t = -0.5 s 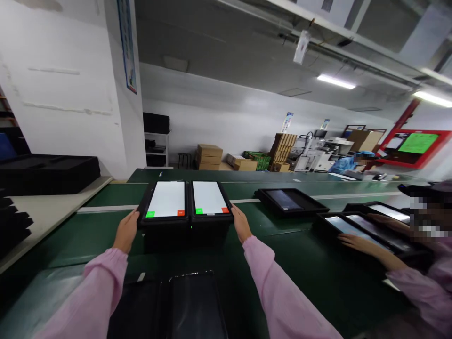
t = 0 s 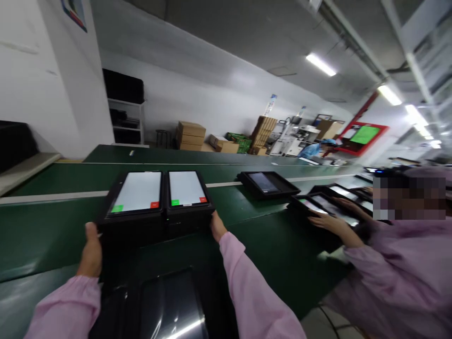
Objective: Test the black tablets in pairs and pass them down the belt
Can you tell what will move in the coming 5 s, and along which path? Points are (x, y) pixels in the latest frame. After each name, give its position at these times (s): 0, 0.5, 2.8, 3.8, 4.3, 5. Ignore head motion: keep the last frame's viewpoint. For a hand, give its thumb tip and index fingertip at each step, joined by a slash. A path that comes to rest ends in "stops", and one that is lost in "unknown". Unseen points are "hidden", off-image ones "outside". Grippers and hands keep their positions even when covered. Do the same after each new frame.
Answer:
black tray with two tablets: (162, 193) (163, 192) (297, 236) (310, 240) stops
stack of black tablet trays: (160, 227) (157, 226) (282, 266) (296, 279) stops
black tray with two tablets: (145, 311) (145, 311) (145, 311) outside outside outside
right hand: (213, 203)/(202, 205) (207, 204)/(199, 205) (343, 311)/(321, 292) (191, 298)/(195, 282) outside outside

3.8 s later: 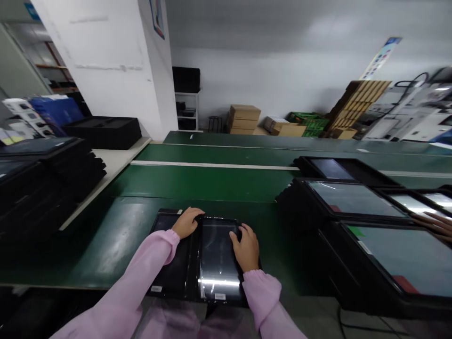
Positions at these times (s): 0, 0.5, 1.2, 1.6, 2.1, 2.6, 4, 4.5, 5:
left hand: (194, 220)/(205, 213) (156, 289)/(149, 253) (153, 293)/(146, 255) (161, 243)/(155, 228) (155, 246)/(153, 232) (157, 281)/(151, 250) (161, 276)/(155, 253) (179, 293)/(181, 269) (179, 288)/(182, 268)
right hand: (234, 231)/(237, 225) (228, 299)/(241, 263) (240, 292)/(246, 261) (239, 249)/(244, 238) (242, 249)/(245, 238) (239, 287)/(248, 257) (226, 275)/(230, 255) (233, 277)/(232, 264) (236, 276)/(237, 260)

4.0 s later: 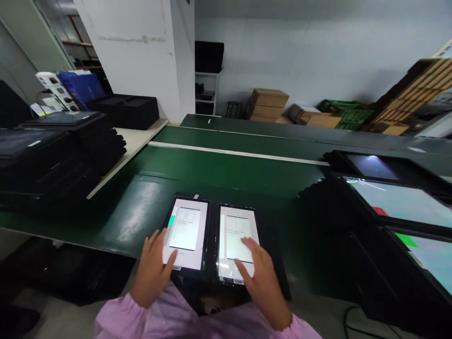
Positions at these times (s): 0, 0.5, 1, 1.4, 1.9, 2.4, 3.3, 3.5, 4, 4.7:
left hand: (176, 250)/(170, 229) (193, 268)/(195, 247) (192, 264)/(196, 246) (177, 255)/(176, 238) (172, 257)/(173, 242) (183, 256)/(187, 239) (167, 208)/(167, 206) stops
right hand: (241, 259)/(245, 241) (247, 262)/(247, 250) (251, 261)/(252, 247) (234, 263)/(236, 247) (225, 270)/(225, 252) (235, 266)/(237, 250) (252, 258)/(252, 247) (251, 256)/(252, 244) (228, 256)/(230, 240) (255, 243)/(255, 232)

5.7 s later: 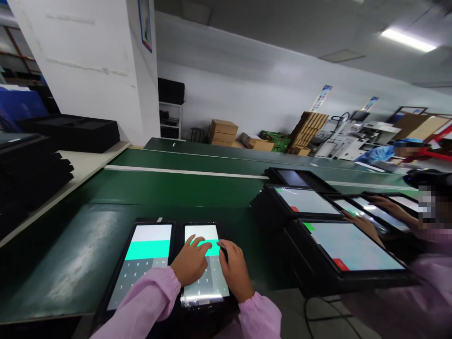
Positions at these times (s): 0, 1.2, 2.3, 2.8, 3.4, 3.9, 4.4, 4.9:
left hand: (202, 258)/(215, 247) (174, 274)/(189, 256) (177, 279)/(193, 261) (125, 264)/(126, 249) (113, 265)/(116, 255) (120, 251)/(122, 247) stops
right hand: (223, 252)/(218, 244) (218, 256)/(214, 247) (208, 273)/(205, 259) (214, 262)/(211, 251) (222, 260)/(221, 249) (225, 269)/(221, 260) (226, 268)/(223, 258) (222, 257)/(219, 248)

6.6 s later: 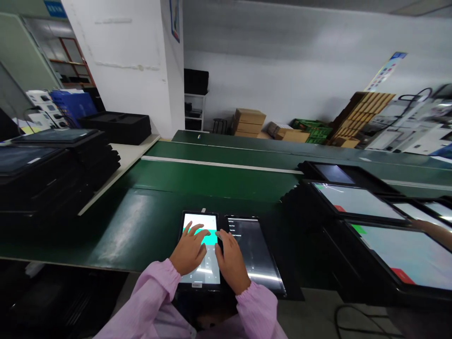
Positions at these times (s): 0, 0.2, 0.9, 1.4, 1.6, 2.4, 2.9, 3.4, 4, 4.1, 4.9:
left hand: (200, 246)/(212, 237) (199, 246)/(211, 239) (176, 263)/(186, 246) (174, 243)/(175, 234) (174, 243)/(175, 235) (175, 220)/(177, 216) (174, 210)/(176, 205) (178, 215)/(177, 206) (181, 220)/(178, 209) stops
right hand: (218, 244)/(214, 233) (218, 245)/(214, 234) (206, 254)/(202, 241) (210, 248)/(207, 237) (212, 248)/(209, 236) (282, 242)/(282, 243) (276, 235)/(275, 239) (250, 221)/(254, 213) (252, 226)/(254, 217) (255, 226)/(254, 217) (259, 228)/(255, 221)

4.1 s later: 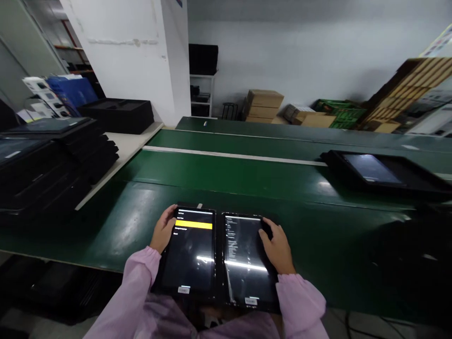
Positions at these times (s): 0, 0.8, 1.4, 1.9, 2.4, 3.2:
right hand: (262, 229)/(261, 218) (267, 232)/(262, 222) (262, 231)/(262, 223) (260, 228)/(262, 221) (258, 223)/(261, 218) (251, 230)/(259, 219)

